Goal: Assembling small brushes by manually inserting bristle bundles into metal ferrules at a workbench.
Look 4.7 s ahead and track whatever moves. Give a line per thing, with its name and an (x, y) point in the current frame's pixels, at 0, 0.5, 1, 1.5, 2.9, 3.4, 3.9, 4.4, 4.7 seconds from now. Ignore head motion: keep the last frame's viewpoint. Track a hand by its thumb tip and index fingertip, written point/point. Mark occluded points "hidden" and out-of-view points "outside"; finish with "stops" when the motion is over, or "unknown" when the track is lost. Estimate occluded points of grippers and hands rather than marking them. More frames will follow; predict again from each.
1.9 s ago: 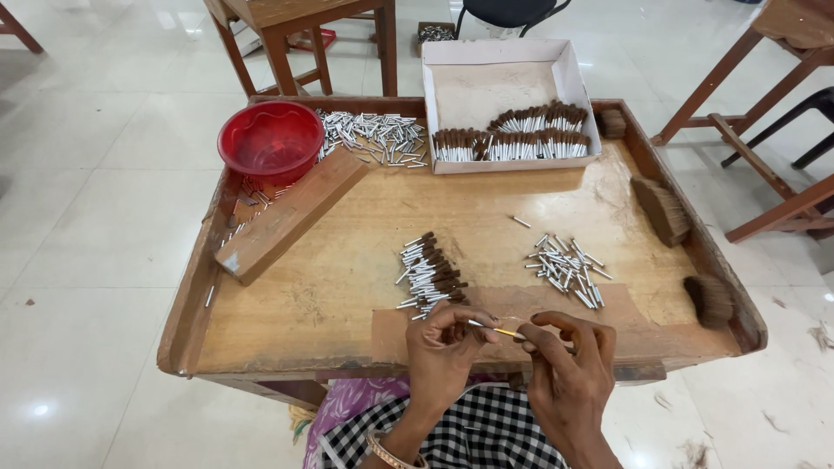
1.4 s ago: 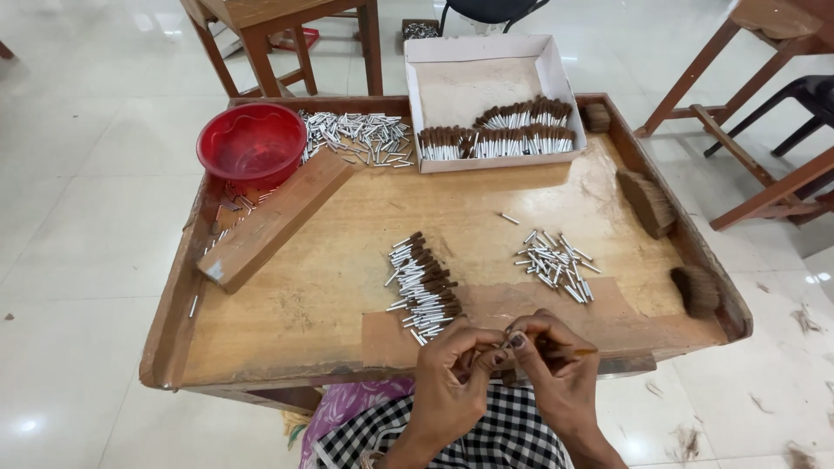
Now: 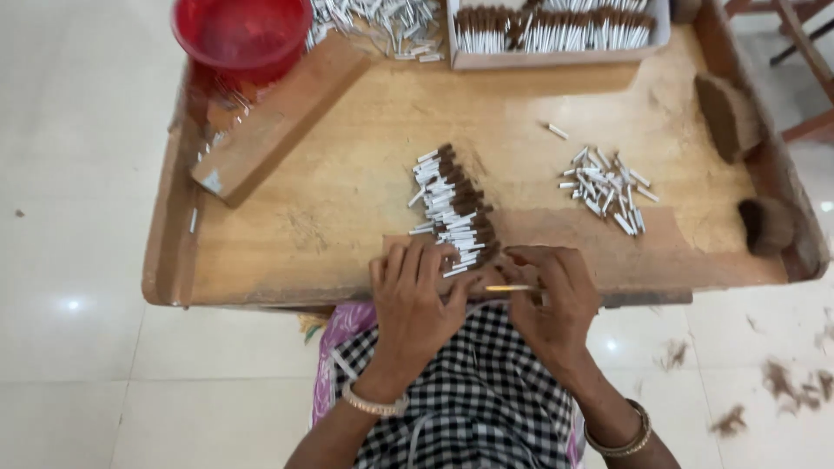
thin yellow-tipped stick tool: (516, 288) (491, 343) (567, 341) (550, 301) (552, 342) (485, 358) (607, 355) (563, 299) (573, 289)
metal ferrule with bristles: hidden hidden (542, 326) (498, 285) (524, 287) (495, 251) stops
metal ferrule with bristles: hidden hidden hidden hidden hidden hidden (571, 339) (513, 282) (522, 279)
left hand: (471, 273)/(451, 256) (468, 234)/(443, 213) (526, 323)/(526, 319) (508, 285)/(507, 282) (509, 287)/(521, 280) (462, 295)/(482, 280) (551, 320)/(561, 318) (525, 283)/(522, 280) (525, 279)/(534, 274)
right hand: (517, 269)/(513, 257) (500, 355)/(494, 341) (538, 324)/(533, 307) (569, 307)/(559, 298) (544, 317)/(535, 318) (482, 367)/(486, 355) (573, 333)/(575, 318) (586, 314)/(577, 301) (580, 298)/(569, 281)

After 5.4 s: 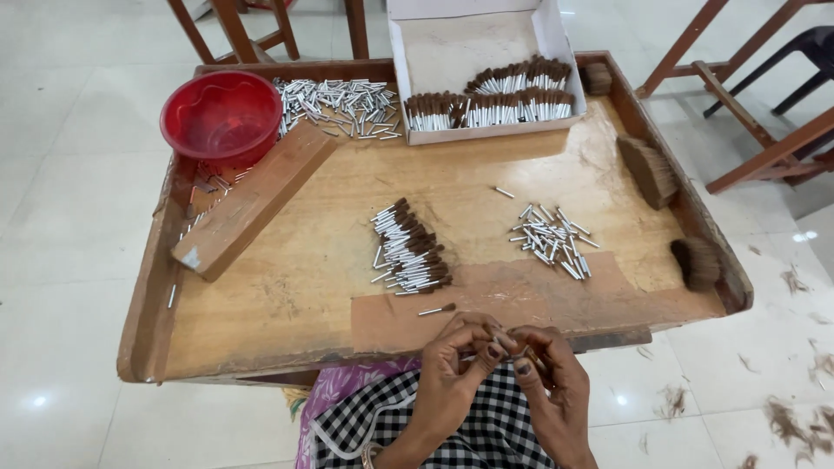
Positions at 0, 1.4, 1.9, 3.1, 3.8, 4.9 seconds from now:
thin yellow-tipped stick tool: (537, 362) (522, 268) (514, 277) (515, 305) (565, 335) hidden
metal ferrule with bristles: (502, 339) hidden (422, 308) stops
metal ferrule with bristles: hidden (516, 290) (505, 291) (469, 290) (508, 317) (494, 312)
left hand: (502, 346)/(507, 348) (484, 302)/(491, 287) (488, 307)/(493, 284) (486, 295)/(482, 293) (509, 327)/(508, 313) (494, 326)/(492, 314)
right hand: (525, 352)/(519, 332) (544, 297)/(537, 276) (535, 297)/(523, 271) (539, 315)/(527, 301) (523, 318)/(520, 298) (519, 327)/(516, 330)

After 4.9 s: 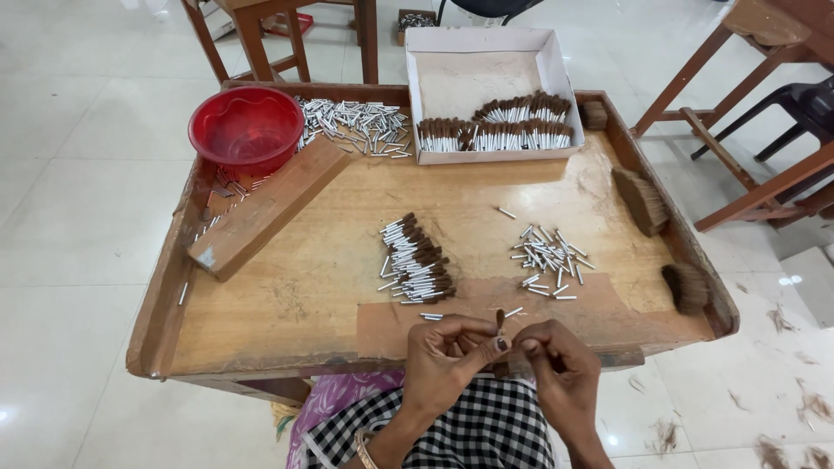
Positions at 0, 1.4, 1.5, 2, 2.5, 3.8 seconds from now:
thin yellow-tipped stick tool: hidden (524, 330) (521, 327) (518, 340) hidden (507, 311)
metal ferrule with bristles: (499, 326) (432, 319) (432, 319) (432, 319) (432, 319) hidden
metal ferrule with bristles: (513, 311) (498, 323) (479, 318) (482, 326) (511, 338) hidden
left hand: (498, 340)/(496, 328) (484, 339)/(496, 325) (490, 327)/(491, 325) (497, 328)/(492, 326) (506, 347)/(508, 338) (483, 321)/(492, 302)
right hand: (521, 343)/(519, 346) (533, 340)/(523, 314) (537, 334)/(532, 318) (539, 350)/(526, 334) (521, 341)/(518, 329) (525, 313)/(514, 296)

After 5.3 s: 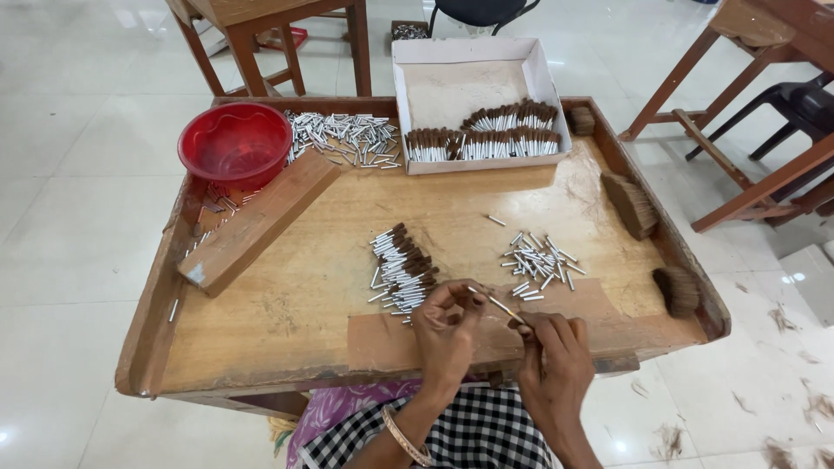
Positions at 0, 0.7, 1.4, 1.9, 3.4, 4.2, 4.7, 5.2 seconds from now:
thin yellow-tipped stick tool: (509, 313) (556, 328) (538, 334) (515, 333) (560, 365) (507, 369) (513, 329) (515, 330)
metal ferrule with bristles: (476, 290) (509, 315) (503, 315) hidden hidden hidden hidden hidden
metal ferrule with bristles: hidden (502, 340) (502, 340) (502, 340) (508, 343) (476, 332) hidden hidden
left hand: (484, 295)/(484, 291) (497, 326)/(511, 314) (509, 325)/(511, 321) (440, 318)/(445, 293) (498, 348)/(501, 340) (474, 344)/(487, 343) (486, 330)/(498, 312) (488, 316)/(485, 317)
right hand: (528, 329)/(523, 316) (519, 314)/(516, 303) (511, 331)/(511, 312) (520, 346)/(521, 331) (521, 347)/(521, 325) (505, 350)/(511, 349) (532, 324)/(518, 306) (537, 346)/(528, 330)

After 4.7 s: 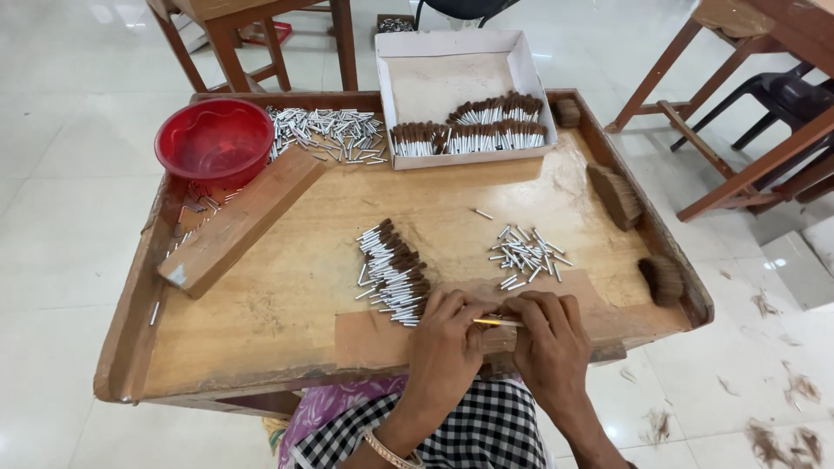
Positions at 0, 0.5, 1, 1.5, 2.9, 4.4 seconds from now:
thin yellow-tipped stick tool: (503, 323) (506, 324) (549, 345) hidden (494, 330) (483, 283)
metal ferrule with bristles: hidden (468, 310) (499, 335) (490, 326) hidden hidden
left hand: (476, 325)/(488, 307) (478, 311)/(475, 313) (491, 344)/(498, 338) (494, 339)/(490, 336) (469, 321)/(470, 314) (480, 309)/(477, 296)
right hand: (522, 317)/(508, 300) (527, 339)/(518, 324) (509, 334)/(502, 325) (497, 349)/(490, 340) (509, 335)/(501, 322) (520, 307)/(503, 287)

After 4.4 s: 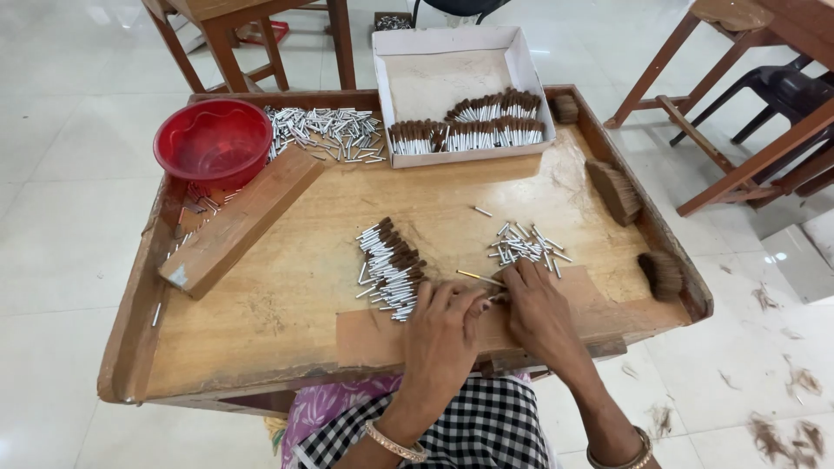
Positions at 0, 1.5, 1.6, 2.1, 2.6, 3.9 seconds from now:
thin yellow-tipped stick tool: (485, 279) (545, 330) (547, 338) (519, 327) (496, 317) (496, 336)
metal ferrule with bristles: (494, 298) (485, 311) (493, 324) (479, 311) (421, 298) hidden
metal ferrule with bristles: hidden hidden hidden hidden (482, 329) (456, 326)
left hand: (483, 305)/(479, 292) (481, 322)/(486, 312) (490, 333)/(496, 320) (484, 331)/(490, 327) (413, 308)/(419, 294) (465, 326)/(462, 323)
right hand: (522, 302)/(505, 283) (514, 314)/(509, 301) (505, 322)/(503, 311) (519, 319)/(501, 299) (507, 332)/(494, 315) (523, 346)/(510, 332)

